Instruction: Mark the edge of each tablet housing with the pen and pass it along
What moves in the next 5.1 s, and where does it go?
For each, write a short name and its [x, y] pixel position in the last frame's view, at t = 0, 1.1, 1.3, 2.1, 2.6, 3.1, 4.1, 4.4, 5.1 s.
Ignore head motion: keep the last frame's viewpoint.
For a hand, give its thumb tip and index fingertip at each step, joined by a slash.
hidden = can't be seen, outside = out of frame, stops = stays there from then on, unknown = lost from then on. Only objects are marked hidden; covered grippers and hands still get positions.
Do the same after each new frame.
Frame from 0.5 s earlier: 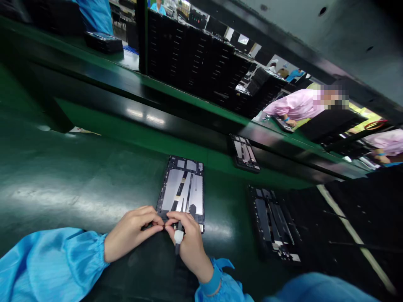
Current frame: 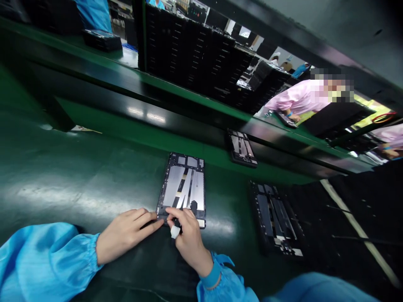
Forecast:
black pen-like tool: [174, 230] [194, 231] [193, 231] [188, 238] [198, 237] [187, 240] [184, 199] stops
left hand: [151, 225]/[163, 221] [149, 223]/[165, 220] [147, 222]/[165, 220] [147, 221]/[162, 221] [151, 261]/[163, 258] [155, 269]/[166, 267] [151, 227]/[160, 224] stops
right hand: [173, 219]/[163, 211] [177, 223]/[177, 224] [179, 223]/[178, 227] [173, 231]/[168, 230] [184, 236]/[182, 240] [172, 245]/[175, 249] [169, 200]/[178, 204] stops

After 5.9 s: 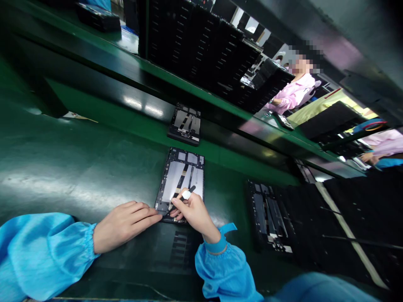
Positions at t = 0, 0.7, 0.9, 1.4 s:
black pen-like tool: [183, 197] [195, 207] stops
right hand: [167, 198]/[175, 203] [184, 203]/[187, 209] stops

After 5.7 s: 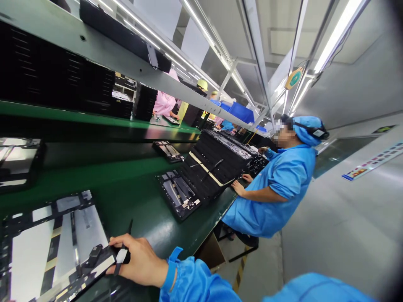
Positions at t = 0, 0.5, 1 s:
black pen-like tool: [123, 249] [101, 273] outside

